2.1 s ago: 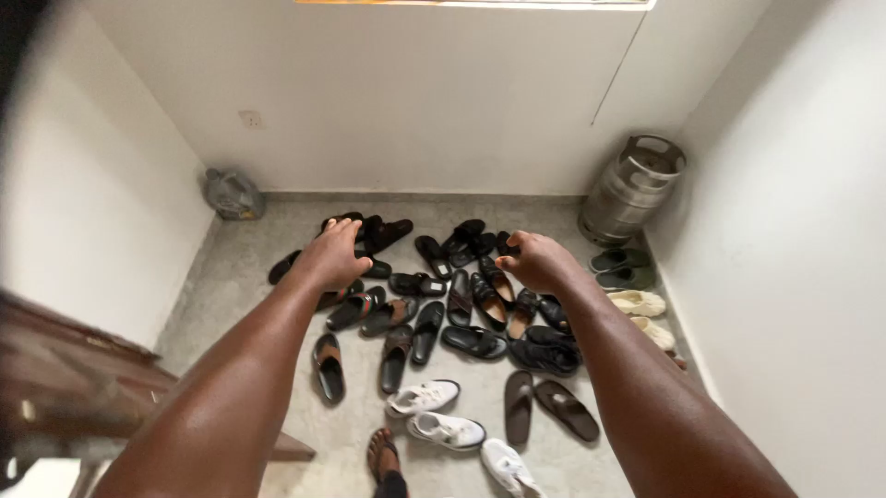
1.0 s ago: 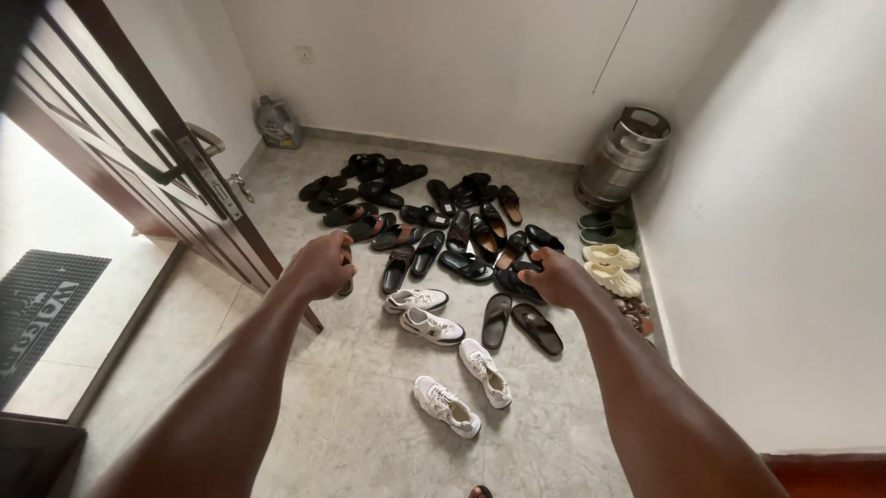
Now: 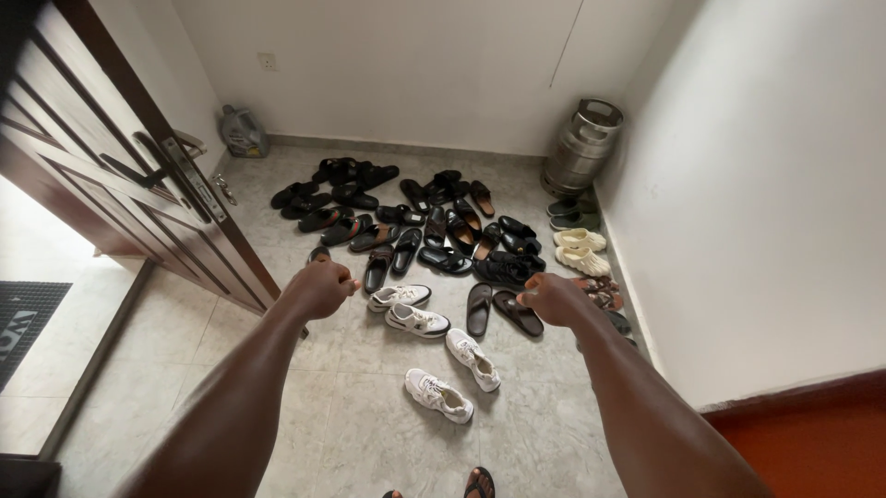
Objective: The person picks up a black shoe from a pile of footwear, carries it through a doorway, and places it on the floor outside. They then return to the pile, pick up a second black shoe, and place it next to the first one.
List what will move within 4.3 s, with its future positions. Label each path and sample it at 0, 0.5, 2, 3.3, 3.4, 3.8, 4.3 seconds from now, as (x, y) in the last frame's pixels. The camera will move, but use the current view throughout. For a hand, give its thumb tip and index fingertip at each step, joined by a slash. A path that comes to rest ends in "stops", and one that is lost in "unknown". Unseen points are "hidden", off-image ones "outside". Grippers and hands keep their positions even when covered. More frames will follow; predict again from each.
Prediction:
left hand: (360, 282)/(347, 294) (380, 301)/(374, 296) (541, 257)/(528, 243) (505, 221)/(491, 217) (507, 221)/(493, 217) (523, 221)/(509, 219) (526, 238)/(514, 235)
right hand: (519, 299)/(532, 289) (558, 327)/(569, 320) (709, 301)/(711, 301) (630, 215)/(631, 215) (626, 208)/(624, 210) (616, 209)/(615, 211) (599, 229)/(598, 233)

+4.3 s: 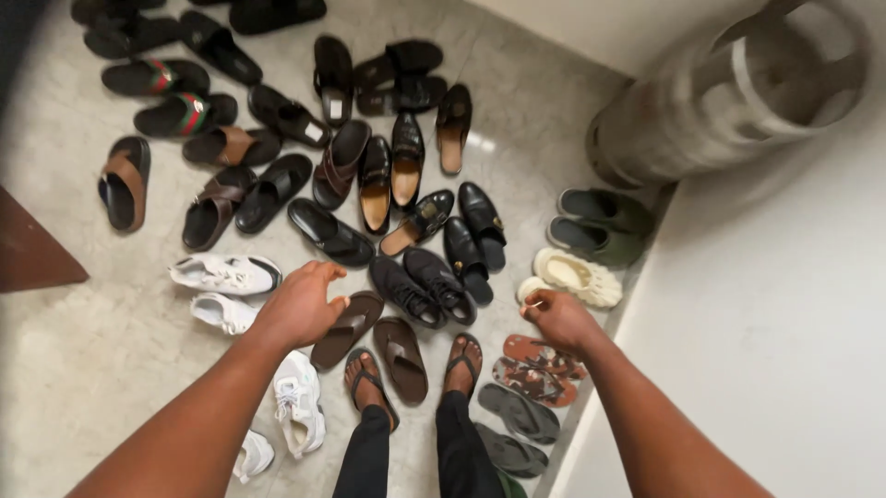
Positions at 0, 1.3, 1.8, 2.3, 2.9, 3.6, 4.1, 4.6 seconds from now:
black leather mule with gold buckle: (482, 221) (499, 195) (463, 232) (397, 240) (194, 220) outside outside outside
left hand: (345, 300)/(340, 273) (391, 284)/(380, 260) (410, 233)/(402, 218) (299, 244)/(309, 220) outside outside outside outside
right hand: (522, 310)/(527, 304) (525, 210)/(520, 213) (507, 226)/(515, 213) (543, 214)/(560, 188) (428, 141)/(413, 126) outside outside outside

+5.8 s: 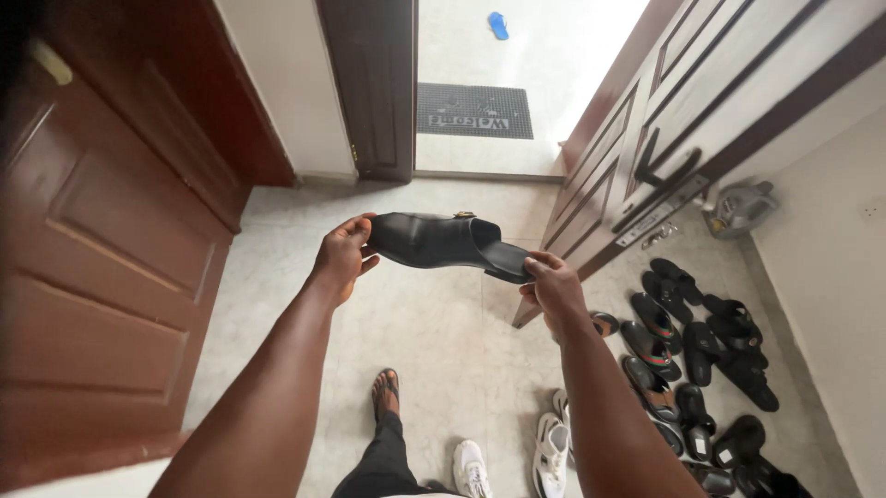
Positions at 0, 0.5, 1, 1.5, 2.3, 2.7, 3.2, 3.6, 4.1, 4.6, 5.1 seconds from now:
black leather mule with gold buckle: (446, 243) outside outside outside outside outside outside outside outside outside outside
left hand: (367, 223)/(380, 221) (371, 120)/(383, 123) (410, 76)/(419, 81) (470, 35)/(470, 43) outside outside outside/(489, 4) (483, 21)/(472, 23) (460, 34)/(449, 37) (429, 54)/(420, 55) (417, 64)/(408, 63)
right hand: (530, 259)/(528, 255) (511, 178)/(512, 180) (529, 128)/(527, 131) (558, 98)/(558, 104) (553, 50)/(553, 60) (542, 27)/(536, 23) (546, 22)/(539, 21) (543, 32)/(540, 35) (533, 35)/(531, 39) (491, 60)/(492, 65) (464, 72)/(465, 74)

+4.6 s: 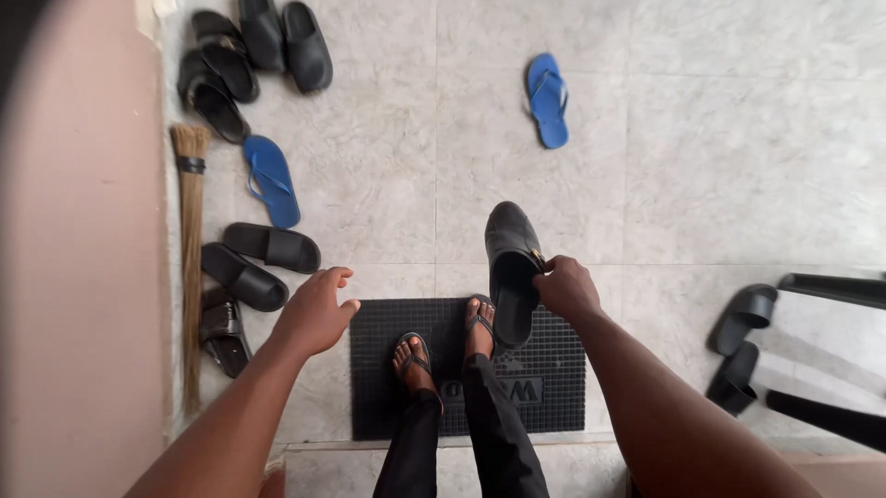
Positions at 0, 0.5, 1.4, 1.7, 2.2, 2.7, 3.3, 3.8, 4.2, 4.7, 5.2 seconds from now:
black leather mule with gold buckle: (514, 267) (462, 175) (510, 444) stops
left hand: (355, 304)/(347, 274) (360, 250)/(354, 223) (353, 229)/(345, 198) (336, 228)/(326, 189) (339, 278)/(336, 267) (367, 274)/(361, 275) (455, 368)/(436, 348) (486, 445)/(475, 397) outside/(494, 446) outside outside
right hand: (539, 281)/(548, 272) (500, 219)/(507, 210) (510, 215)/(517, 204) (488, 233)/(496, 224) (496, 262)/(502, 244) (535, 303)/(538, 280) (639, 435)/(644, 404) outside outside outside outside

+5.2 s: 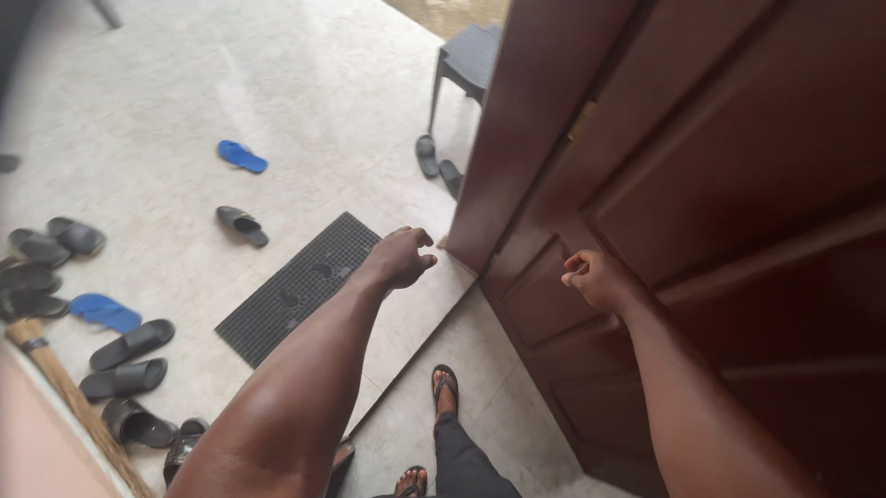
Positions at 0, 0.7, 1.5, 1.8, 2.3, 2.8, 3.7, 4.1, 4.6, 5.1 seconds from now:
left hand: (435, 257)/(428, 241) (631, 365)/(638, 347) outside outside outside outside outside outside outside outside
right hand: (567, 279)/(571, 269) outside outside outside outside outside outside outside outside outside

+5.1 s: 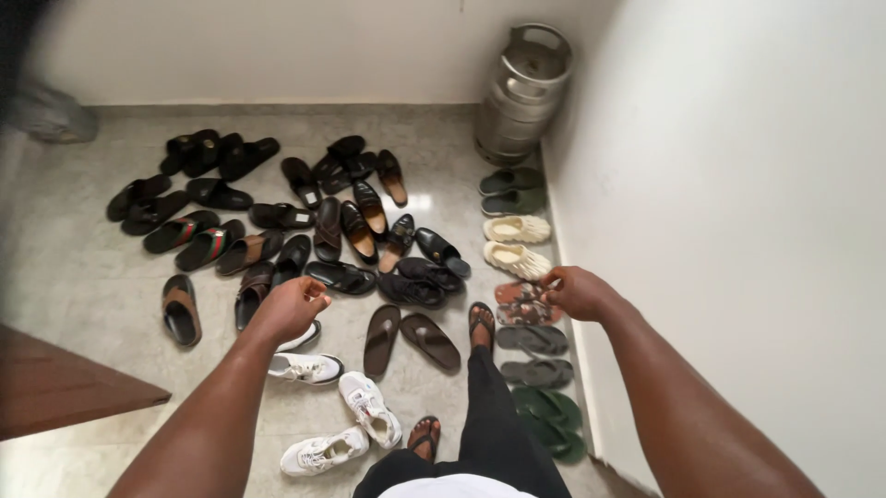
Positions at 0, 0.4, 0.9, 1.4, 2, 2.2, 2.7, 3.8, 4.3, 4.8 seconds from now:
black leather mule with gold buckle: (442, 252) (442, 252) (442, 252) (442, 252) (442, 252) (447, 239) (443, 232) (397, 199) (319, 176) (269, 230)
left hand: (328, 300)/(319, 293) (331, 291)/(320, 286) (356, 285)/(345, 283) (378, 278)/(369, 271) (383, 286)/(375, 276) (385, 293)/(378, 283) (399, 274)/(387, 264) (413, 221)/(371, 203) (325, 206)/(278, 190) (271, 256)/(218, 244)
right hand: (548, 297)/(546, 285) (525, 251)/(522, 243) (495, 259)/(495, 259) (472, 268)/(477, 272) (461, 266)/(464, 259) (462, 258)/(459, 255) (462, 239)/(461, 238) (409, 191)/(411, 186) (339, 159)/(334, 147) (291, 223)/(306, 217)

